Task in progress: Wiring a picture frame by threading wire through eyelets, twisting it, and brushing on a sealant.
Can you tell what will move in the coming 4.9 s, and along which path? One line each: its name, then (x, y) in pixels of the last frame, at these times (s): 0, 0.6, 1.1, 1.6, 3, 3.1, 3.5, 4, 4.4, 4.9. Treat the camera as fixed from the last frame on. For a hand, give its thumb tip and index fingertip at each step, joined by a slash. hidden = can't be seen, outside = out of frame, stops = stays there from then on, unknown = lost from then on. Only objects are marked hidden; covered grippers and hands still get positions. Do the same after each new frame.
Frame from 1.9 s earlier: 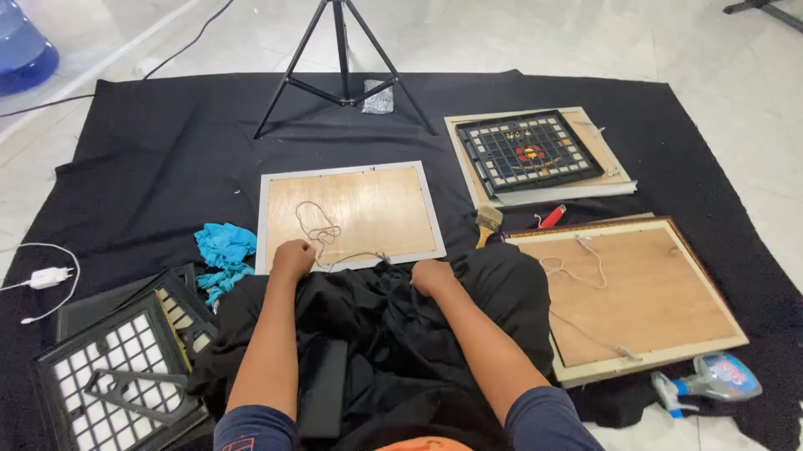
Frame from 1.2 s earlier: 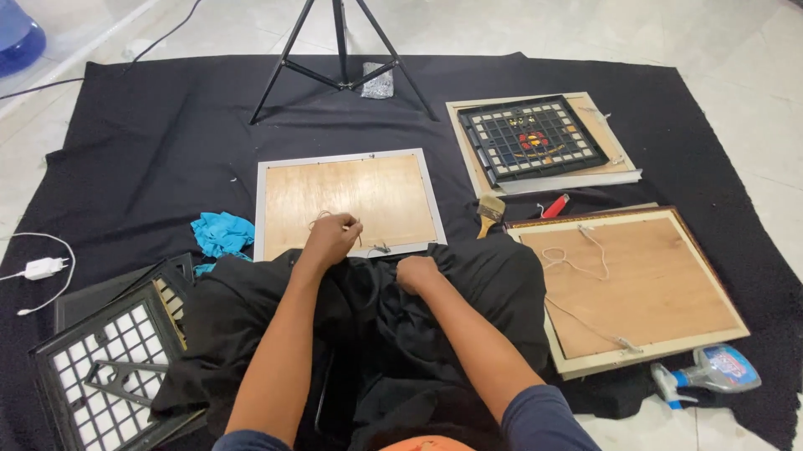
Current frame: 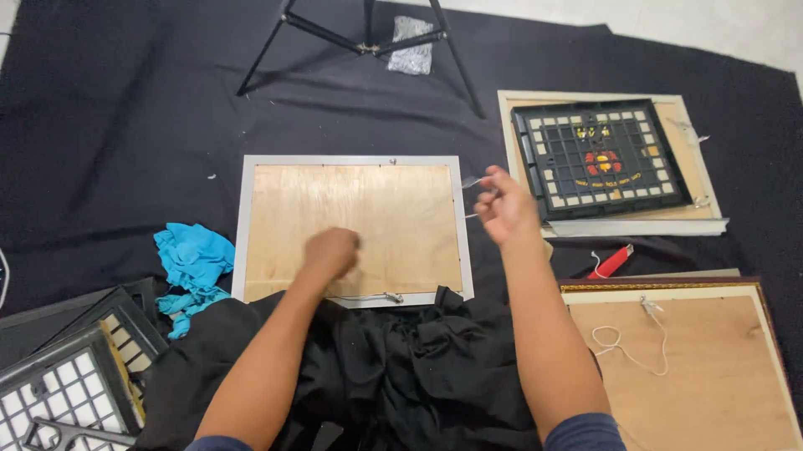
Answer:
white hanging cord: (472, 200) (367, 218) (368, 222) (394, 220) (385, 224) (390, 228) (400, 240) (397, 241) (397, 241) (397, 214)
left hand: (350, 255)/(354, 250) (389, 216)/(394, 233) (380, 220)/(382, 212) (359, 217)/(360, 221) (389, 217)/(385, 234) (386, 202)/(385, 216) (378, 181)/(381, 170) (379, 177)/(381, 174) (380, 176)/(379, 178) (415, 258)/(418, 259)
right hand: (496, 173)/(494, 167) (392, 224)/(388, 221) (390, 226)/(380, 228) (437, 205)/(432, 208) (391, 225)/(390, 223) (399, 215)/(398, 216) (409, 185)/(409, 188) (401, 183)/(400, 184) (398, 182)/(398, 183) (407, 186)/(407, 204)

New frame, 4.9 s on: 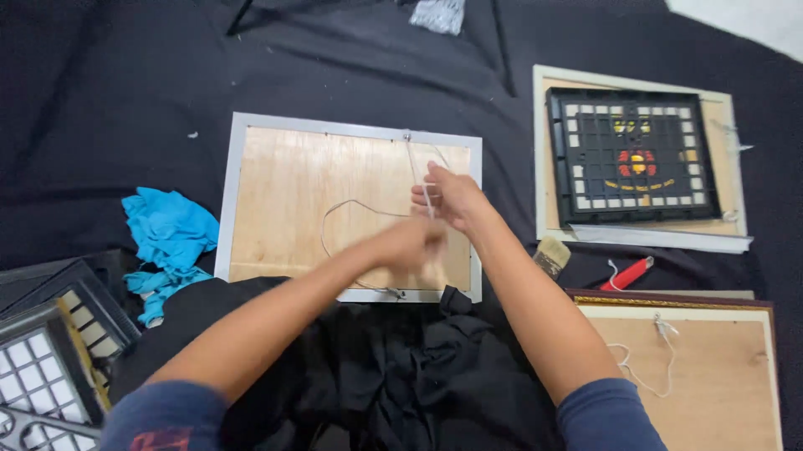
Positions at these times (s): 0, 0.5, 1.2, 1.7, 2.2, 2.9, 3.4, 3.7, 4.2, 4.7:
white hanging cord: (417, 194) (401, 185) (409, 217) (403, 216) (408, 220) (407, 219) (399, 204) (406, 206) (410, 202) (413, 203)
left hand: (434, 253)/(437, 252) (392, 213)/(380, 190) (393, 198)/(383, 200) (407, 214)/(399, 223) (409, 198)/(411, 204) (407, 199)/(409, 207) (405, 207)/(406, 211) (409, 210)/(413, 214) stops
right hand: (433, 162)/(427, 179) (419, 256)/(408, 252) (410, 232)/(425, 248) (386, 266)/(397, 283) (397, 287)/(408, 289) (474, 189)/(479, 185) (404, 210)/(410, 206) (410, 194)/(410, 196) (410, 198)/(421, 185) (413, 195)/(420, 187)

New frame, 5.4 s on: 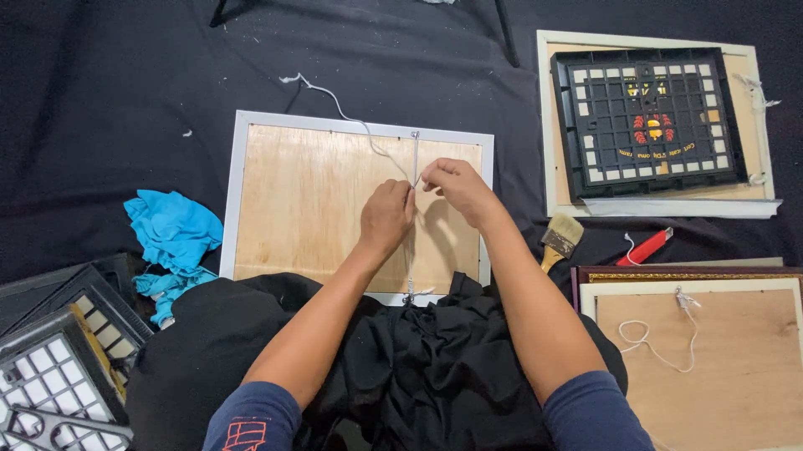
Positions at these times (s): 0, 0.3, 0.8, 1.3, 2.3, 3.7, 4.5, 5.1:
right hand: (422, 173)/(419, 181) (432, 152)/(424, 165) (435, 149)/(428, 141) (425, 157)/(413, 143) (433, 187)/(425, 167) (449, 140)/(451, 155) (446, 164)/(444, 143) (421, 186)/(420, 191)

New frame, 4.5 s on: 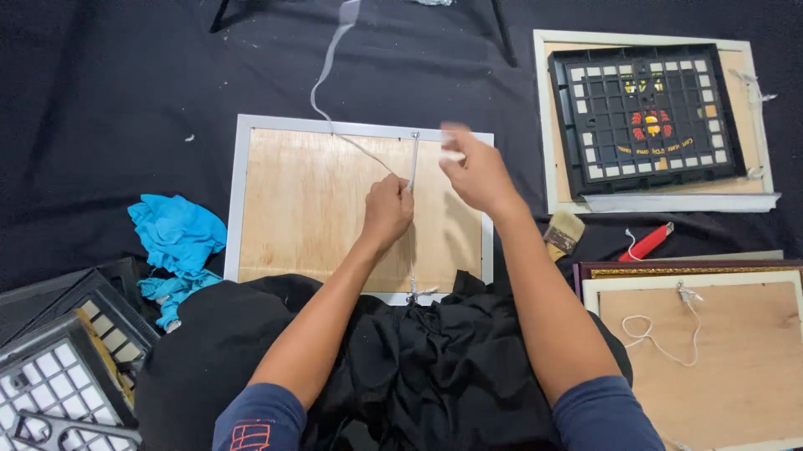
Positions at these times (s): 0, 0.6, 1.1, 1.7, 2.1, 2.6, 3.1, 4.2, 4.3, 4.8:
white hanging cord: (409, 185) (412, 185) (415, 173) (413, 171) (412, 173) (411, 183) (411, 182) (416, 172) (416, 170) (410, 173)
right hand: (443, 164)/(441, 143) (420, 187)/(419, 191) (439, 148)/(427, 154) (479, 118)/(485, 136) (530, 147)/(548, 155) (418, 190)/(414, 177) (416, 190)/(413, 170) (435, 144)/(423, 159) (435, 139)/(428, 149) (492, 122)/(504, 148)

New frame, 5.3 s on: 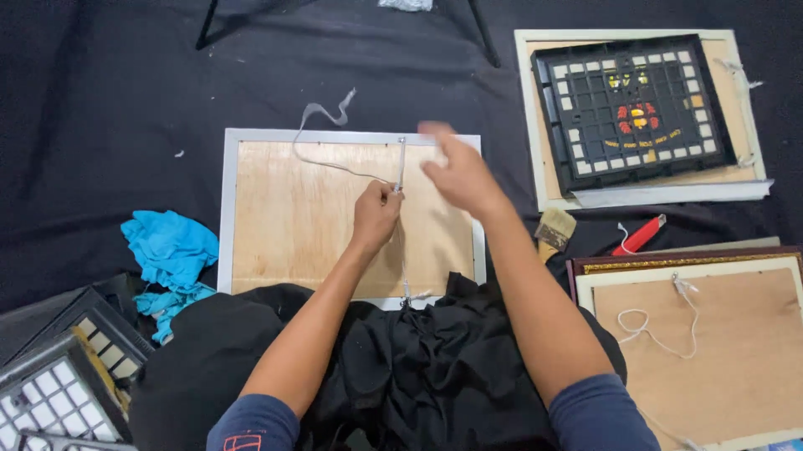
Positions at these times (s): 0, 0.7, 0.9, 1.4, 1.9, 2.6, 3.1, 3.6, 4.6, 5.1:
right hand: (423, 166)/(423, 131) (423, 171)/(418, 179) (439, 139)/(432, 147) (492, 120)/(511, 150) (424, 150)/(429, 102) (402, 194)/(404, 189) (420, 161)/(412, 168) (446, 129)/(449, 147) (406, 186)/(401, 185) (407, 190)/(402, 189)

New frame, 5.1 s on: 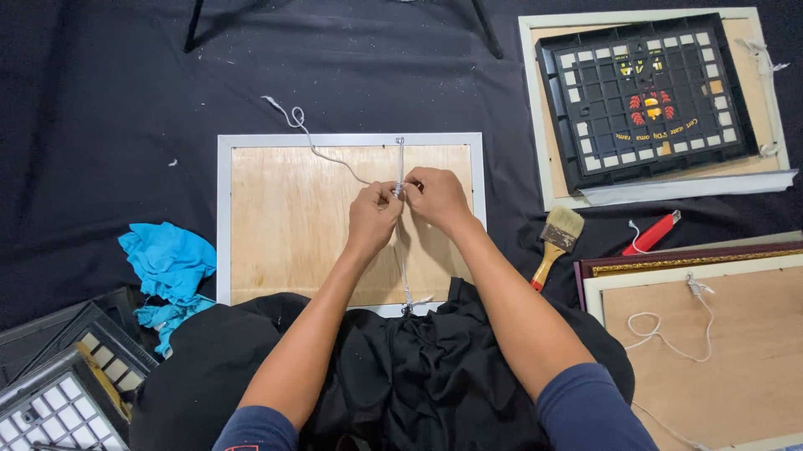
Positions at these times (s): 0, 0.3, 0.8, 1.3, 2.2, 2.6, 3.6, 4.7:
left hand: (398, 199)/(399, 204) (397, 203)/(396, 197) (398, 205)/(399, 194) (398, 202)/(397, 186) (397, 203)/(398, 208) (398, 203)/(401, 203) (397, 207)/(394, 204) (395, 203)/(390, 210)
right hand: (409, 188)/(405, 187) (411, 179)/(406, 185) (416, 144)/(414, 156) (500, 141)/(495, 146) (408, 192)/(404, 182) (408, 188)/(404, 183) (421, 136)/(422, 149) (400, 186)/(400, 183)

